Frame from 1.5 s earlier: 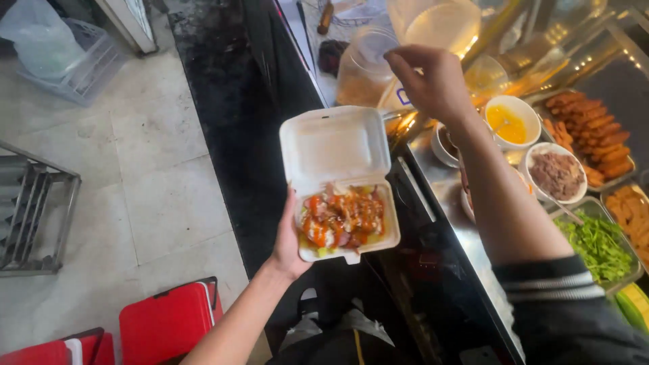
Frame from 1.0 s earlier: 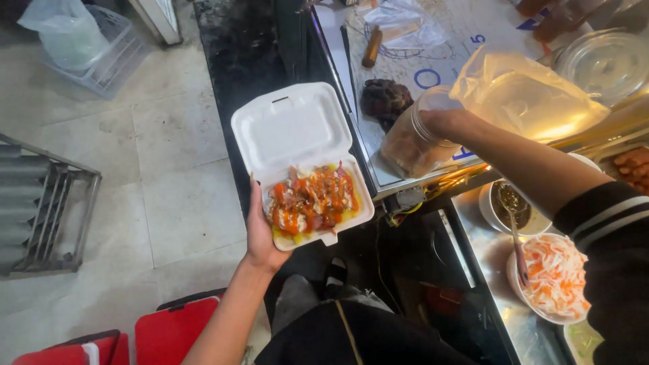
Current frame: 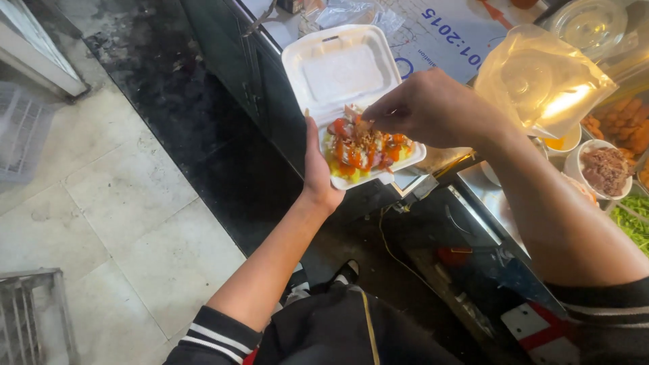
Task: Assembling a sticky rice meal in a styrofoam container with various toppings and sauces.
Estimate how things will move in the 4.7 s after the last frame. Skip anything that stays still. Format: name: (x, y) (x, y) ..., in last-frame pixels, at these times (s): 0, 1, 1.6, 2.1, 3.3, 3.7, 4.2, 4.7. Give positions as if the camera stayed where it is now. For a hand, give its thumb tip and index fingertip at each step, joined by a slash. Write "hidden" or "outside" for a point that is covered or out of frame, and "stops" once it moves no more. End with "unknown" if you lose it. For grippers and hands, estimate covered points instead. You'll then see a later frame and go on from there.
white styrofoam meal container: (353, 106) (355, 148) (501, 216) (531, 216) (550, 238) (531, 250) (522, 239) (525, 243)
metal ladle with brown handle: hidden hidden (546, 175) (581, 172) outside outside outside outside
pinch of fried shallots: (367, 130) (374, 179) (506, 251) (539, 247) hidden (547, 275) (542, 268) (537, 261)
left hand: (312, 120)/(348, 109) (314, 158)/(348, 141) (465, 233)/(483, 217) (508, 236)/(511, 218) (523, 262)/(530, 232) (499, 281)/(505, 242) (491, 268)/(495, 228) (494, 273)/(498, 233)
right hand: (377, 121)/(365, 117) (497, 110)/(489, 106) (579, 191)/(577, 190) (615, 184)/(610, 178) outside outside outside outside

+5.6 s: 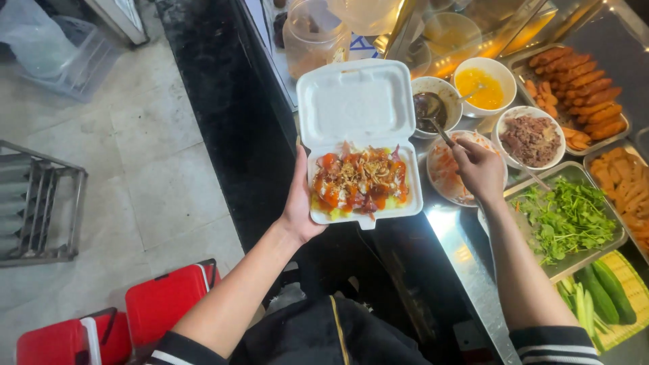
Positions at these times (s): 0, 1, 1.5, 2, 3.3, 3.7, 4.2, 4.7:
white styrofoam meal container: (359, 142) (342, 240) (250, 187) (169, 56) outside outside outside outside
left hand: (301, 144)/(346, 145) (312, 157)/(365, 210) (211, 112)/(268, 148) (130, 53)/(164, 39) outside outside outside outside
right hand: (454, 146)/(458, 137) (307, 227)/(329, 175) (228, 190)/(251, 132) (144, 41)/(188, 5) outside outside outside outside

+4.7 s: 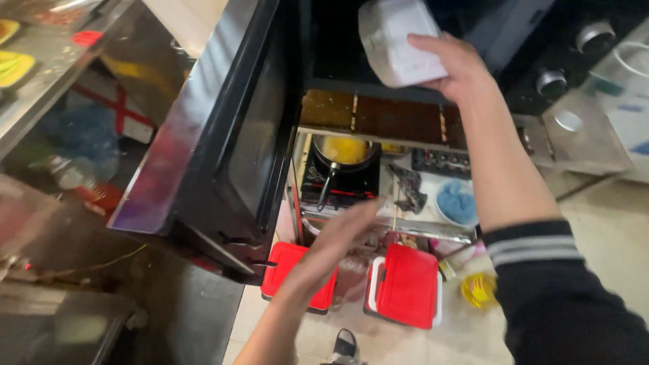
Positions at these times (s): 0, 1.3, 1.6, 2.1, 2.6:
white styrofoam meal container: (403, 41) (395, 18) stops
left hand: (372, 209)/(381, 199) (116, 252)/(125, 149) (139, 236)/(133, 136) (135, 240)/(161, 151) (127, 231)/(166, 152)
right hand: (412, 41)/(419, 37) (410, 6)/outside (406, 4)/outside (385, 15)/(384, 7) (376, 22)/(392, 1)

